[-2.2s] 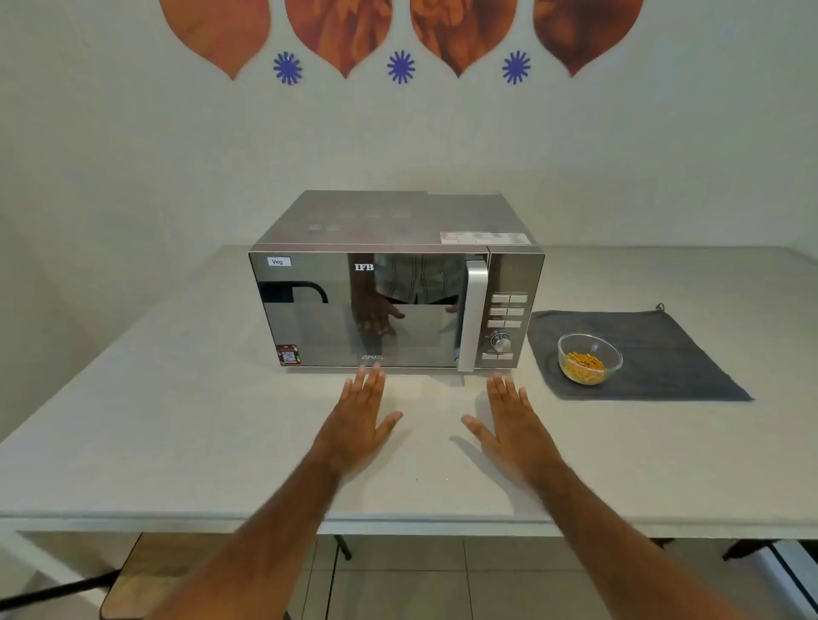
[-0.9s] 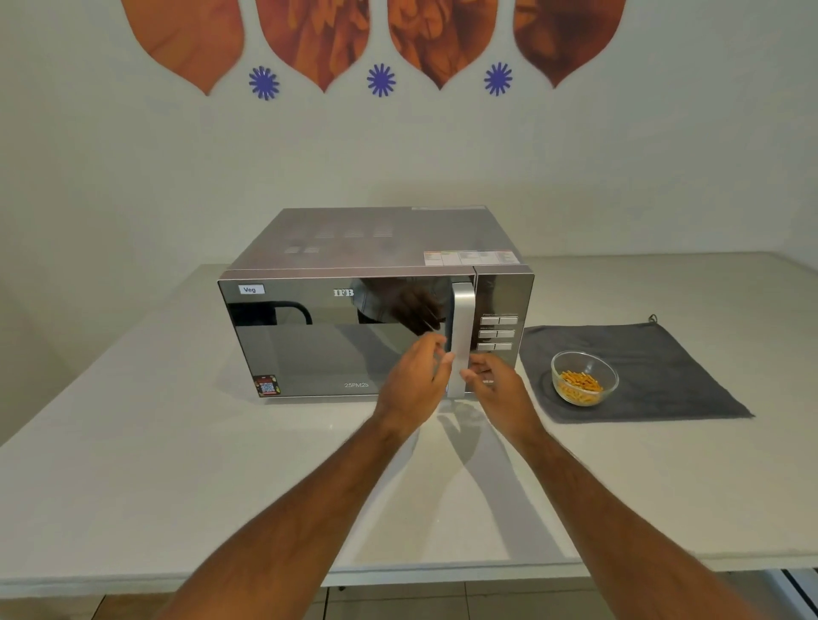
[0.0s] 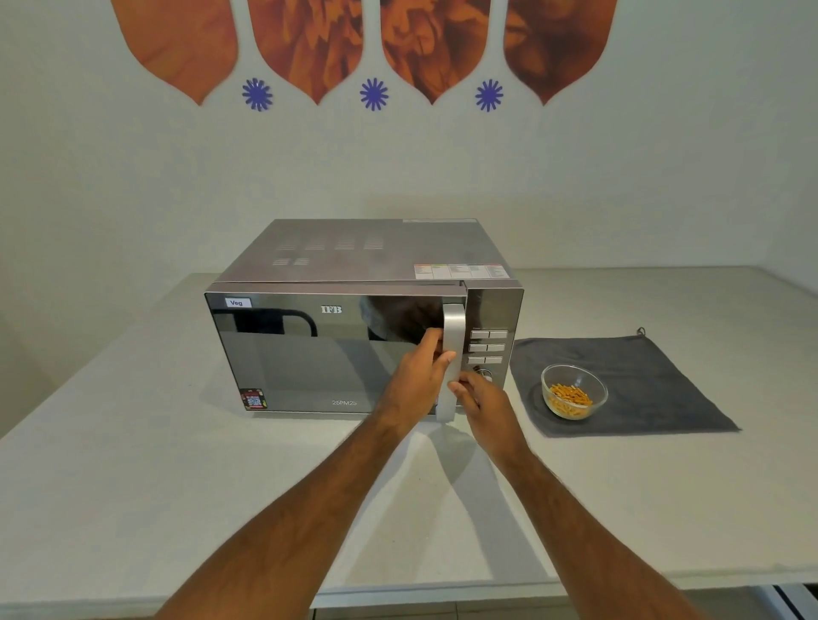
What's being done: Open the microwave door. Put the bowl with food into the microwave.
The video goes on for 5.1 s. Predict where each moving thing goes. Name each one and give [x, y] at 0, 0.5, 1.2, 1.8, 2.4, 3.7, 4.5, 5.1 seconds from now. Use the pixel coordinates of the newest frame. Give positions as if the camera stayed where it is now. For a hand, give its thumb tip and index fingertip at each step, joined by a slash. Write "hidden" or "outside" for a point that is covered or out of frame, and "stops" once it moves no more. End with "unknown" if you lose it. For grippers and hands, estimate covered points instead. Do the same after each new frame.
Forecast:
mirrored microwave door with silver handle: [337, 353] [333, 368] [322, 387] [289, 413] [217, 441] [167, 448] stops
left hand: [453, 352]/[446, 334] [449, 378]/[443, 357] [415, 425]/[415, 402] [328, 511]/[334, 481] [103, 619]/[145, 552] [168, 421]/[172, 368] [381, 497]/[349, 456] [427, 475]/[409, 443]
right hand: [452, 382]/[450, 379] [448, 410]/[446, 404] [469, 485]/[478, 456] [461, 494]/[483, 452] [461, 495]/[484, 451] [461, 495]/[484, 453] [464, 494]/[484, 450] [515, 450]/[522, 433]

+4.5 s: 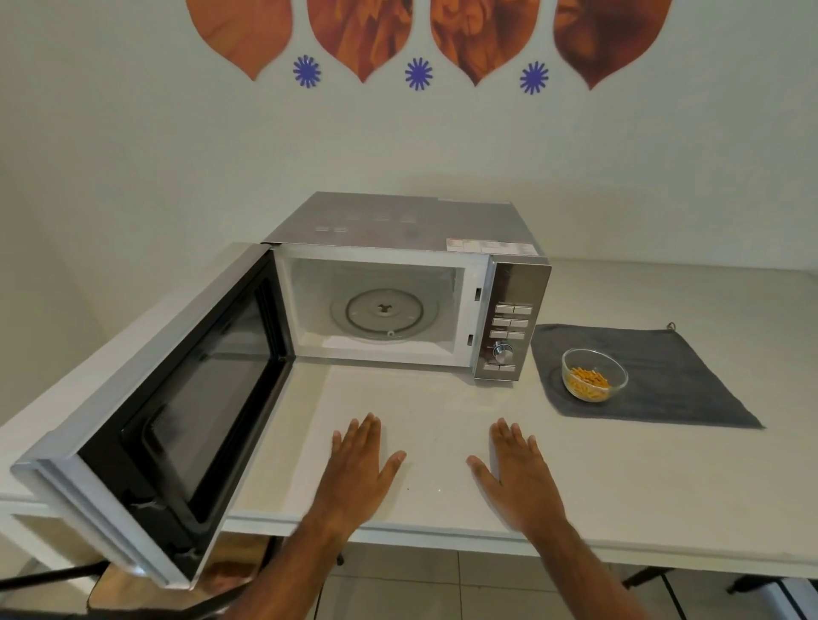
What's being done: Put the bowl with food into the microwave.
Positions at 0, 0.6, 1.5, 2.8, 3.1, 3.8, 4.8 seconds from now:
glass bowl of yellow food: [592, 376] [592, 376] [592, 375] [553, 400] [500, 400] [403, 348] [384, 305]
left hand: [399, 449]/[372, 412] [443, 434]/[428, 406] [574, 366]/[561, 367] [531, 399]/[524, 394] [476, 404]/[484, 403] [376, 350]/[382, 353] [364, 300]/[369, 316]
right hand: [477, 456]/[499, 420] [529, 420]/[537, 406] [612, 374]/[618, 379] [582, 390]/[577, 402] [527, 401]/[525, 396] [427, 344]/[434, 342] [401, 304]/[399, 299]

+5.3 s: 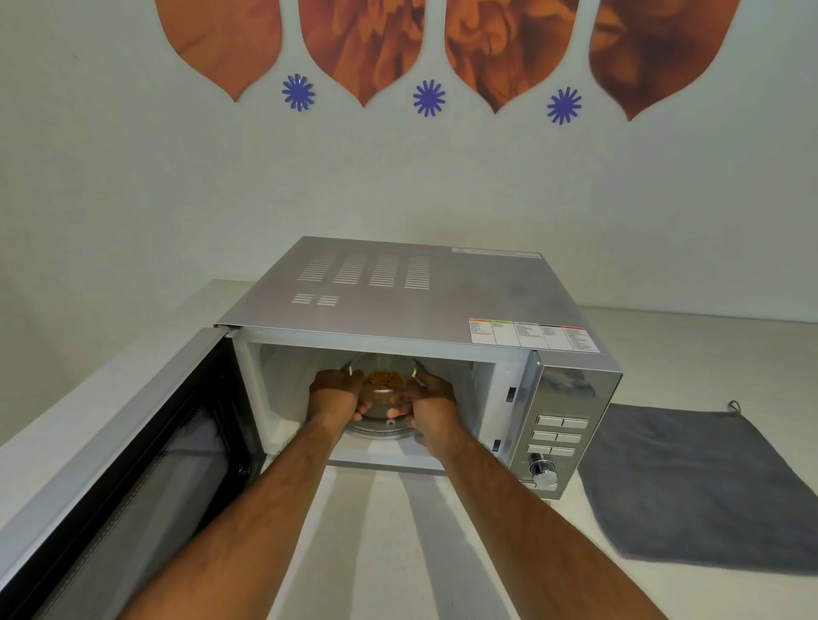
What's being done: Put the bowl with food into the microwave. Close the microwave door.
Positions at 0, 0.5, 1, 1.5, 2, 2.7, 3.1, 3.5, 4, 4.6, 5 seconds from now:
mirrored microwave door with silver handle: [141, 505] [141, 505] [141, 505] [141, 505] [141, 505] [144, 541] [195, 537] [280, 510] [340, 468] [362, 429] [368, 415]
left hand: [356, 374]/[365, 395] [350, 386]/[362, 401] [345, 455]/[337, 438] [335, 530]/[345, 505] [102, 598]/[150, 544] outside outside outside [493, 582]/[497, 570] [528, 459]/[517, 432] [529, 425]/[515, 403]
right hand: [405, 379]/[409, 365] [406, 404]/[402, 402] [426, 470]/[432, 452] [428, 579]/[445, 535] [420, 619]/[449, 551] [420, 616]/[448, 548] outside/[450, 555] [458, 612]/[465, 575] [506, 594]/[496, 610] [505, 528]/[501, 503] [503, 486]/[503, 472]

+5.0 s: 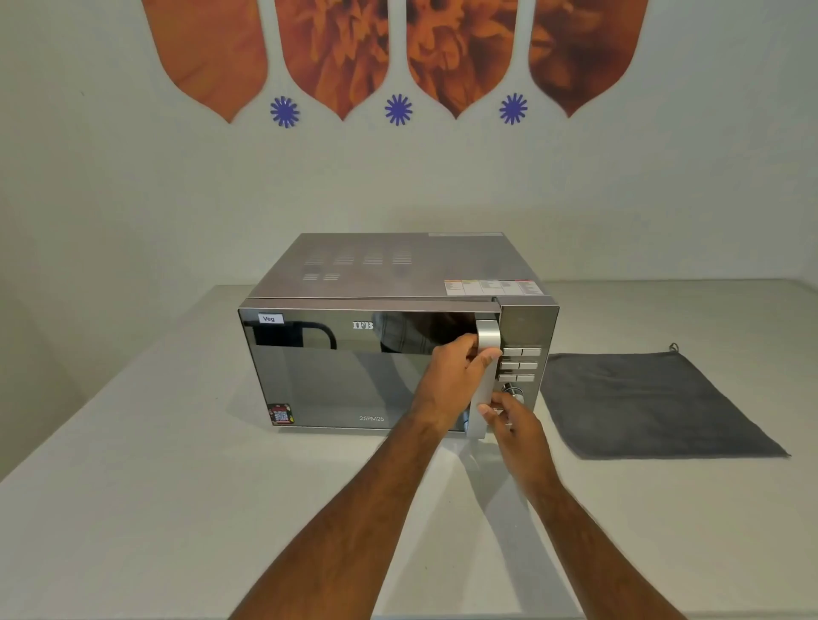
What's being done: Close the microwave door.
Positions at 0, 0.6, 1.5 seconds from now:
left hand: [494, 350]/[484, 340] [491, 342]/[482, 338] [448, 439]/[444, 400]
right hand: [480, 404]/[481, 397] [481, 396]/[482, 389] [481, 465]/[489, 432]

